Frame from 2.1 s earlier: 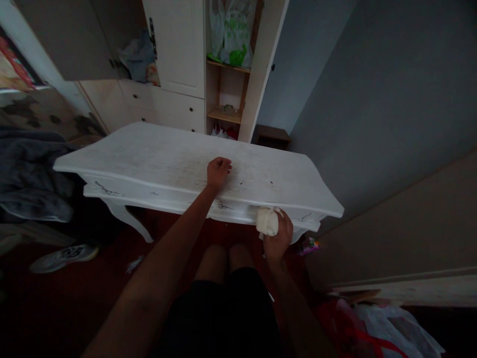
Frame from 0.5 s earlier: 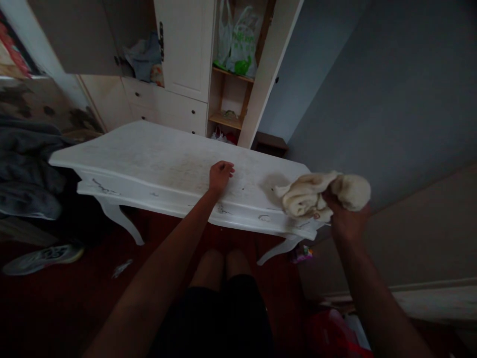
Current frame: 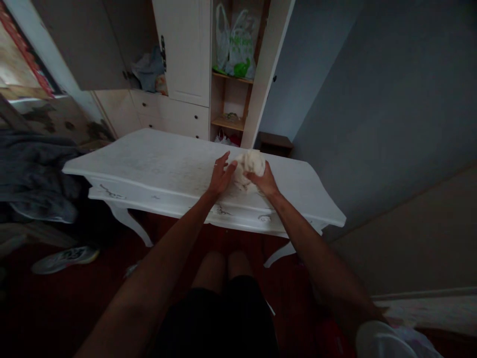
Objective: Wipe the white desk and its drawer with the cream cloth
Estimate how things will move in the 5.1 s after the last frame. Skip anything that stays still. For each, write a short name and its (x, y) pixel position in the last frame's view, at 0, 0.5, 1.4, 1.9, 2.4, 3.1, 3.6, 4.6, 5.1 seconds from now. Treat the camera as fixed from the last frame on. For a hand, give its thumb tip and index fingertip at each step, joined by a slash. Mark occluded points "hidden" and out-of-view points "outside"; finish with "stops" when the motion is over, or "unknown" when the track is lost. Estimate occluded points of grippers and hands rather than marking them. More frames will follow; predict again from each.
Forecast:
cream cloth: (249, 168) (247, 176) (246, 176) (245, 176) (246, 176) (246, 175) (250, 178) (236, 233) (243, 222)
white desk drawer: (265, 217) (265, 217) (265, 220) (265, 231) (269, 254) (262, 265) (264, 264) (270, 268) (268, 267)
left hand: (234, 165)/(232, 157) (239, 174)/(229, 157) (235, 173)/(230, 165) (234, 173)/(229, 165) (233, 171)/(227, 165) (233, 172)/(228, 165) (246, 164)/(229, 167) (245, 253)/(250, 223) (260, 227)/(242, 208)
right hand: (245, 173)/(254, 159) (275, 194)/(272, 191) (266, 216)/(261, 220) (268, 236)/(263, 244) (274, 290)/(263, 300) (265, 319)/(256, 326) (269, 324)/(255, 324) (266, 323)/(259, 321) (262, 318)/(257, 320)

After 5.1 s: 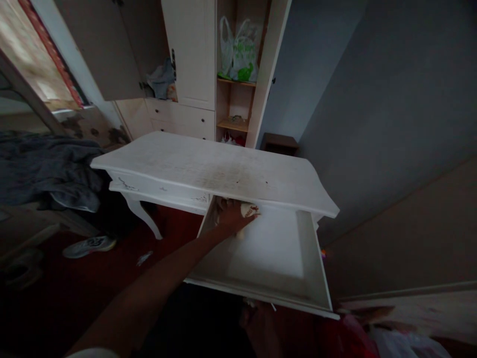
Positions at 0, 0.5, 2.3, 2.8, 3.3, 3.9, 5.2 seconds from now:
cream cloth: (240, 213) (255, 216) (290, 266) (273, 261) (232, 256) (232, 223) (286, 220)
white desk drawer: (262, 255) hidden hidden (253, 249) (260, 251) (263, 256) hidden
left hand: (255, 217)/(240, 200) (267, 226)/(258, 208) (296, 287)/(303, 290) (269, 279)/(278, 285) (225, 275)/(240, 273) (229, 221)/(235, 218) (299, 227)/(299, 217)

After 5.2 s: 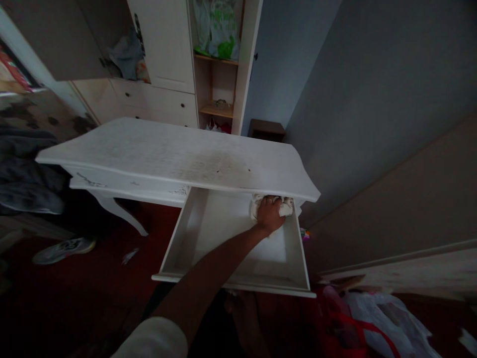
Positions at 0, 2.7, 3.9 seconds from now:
cream cloth: (270, 208) (274, 210) (284, 238)
left hand: (283, 214)/(283, 204) (283, 213)/(275, 192) (291, 238)/(308, 227)

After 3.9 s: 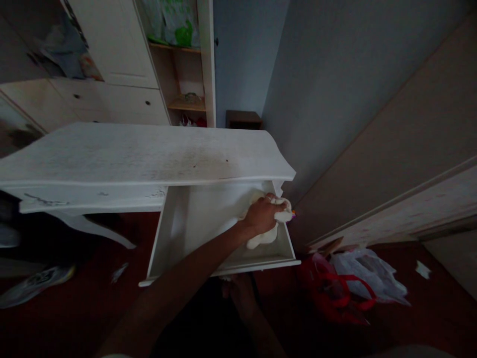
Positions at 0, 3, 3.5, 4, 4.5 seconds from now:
cream cloth: (268, 219) (196, 205) (192, 248) (189, 247) (196, 211)
white desk drawer: (220, 232) (231, 232) stops
left hand: (274, 217)/(288, 205) (205, 206)/(204, 190) (189, 257)/(200, 236) (180, 252)/(202, 235) (194, 206)/(204, 200)

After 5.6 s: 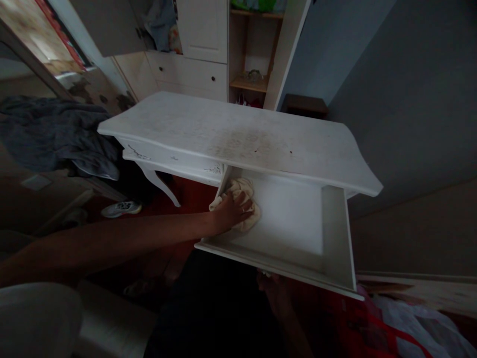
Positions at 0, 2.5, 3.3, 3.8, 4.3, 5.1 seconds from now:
cream cloth: (240, 205) (265, 255) (190, 164) (262, 128) (256, 133) (249, 139)
white desk drawer: (280, 229) (272, 221) (274, 229) (274, 228) (274, 228) (279, 225)
left hand: (234, 219)/(253, 216) (255, 272)/(270, 242) (201, 174)/(188, 150) (267, 140)/(253, 100) unknown
right hand: (272, 271)/(265, 271) (270, 267)/(260, 265) (272, 270)/(264, 268) (269, 269)/(258, 265) (272, 271)/(262, 270) (284, 273)/(267, 272)

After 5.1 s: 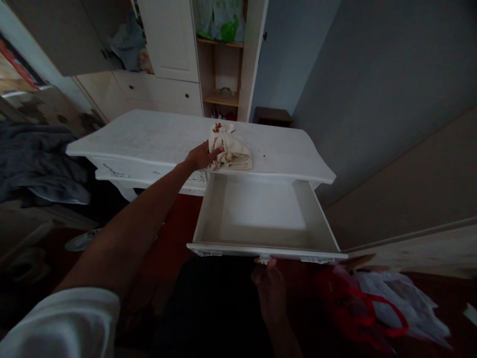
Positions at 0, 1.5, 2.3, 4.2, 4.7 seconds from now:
cream cloth: (228, 148) (229, 149) (229, 148) (295, 195) (284, 194)
white desk drawer: (263, 219) (259, 186) (261, 184) (257, 182) (257, 182)
left hand: (222, 148)/(219, 142) (223, 148)/(217, 145) (222, 151)/(218, 147) (294, 188)/(293, 185) (274, 184)/(273, 180)
right hand: (272, 259)/(258, 263) (264, 180)/(256, 187) (264, 179)/(256, 187) (302, 153)/(297, 158) (303, 153)/(299, 159)

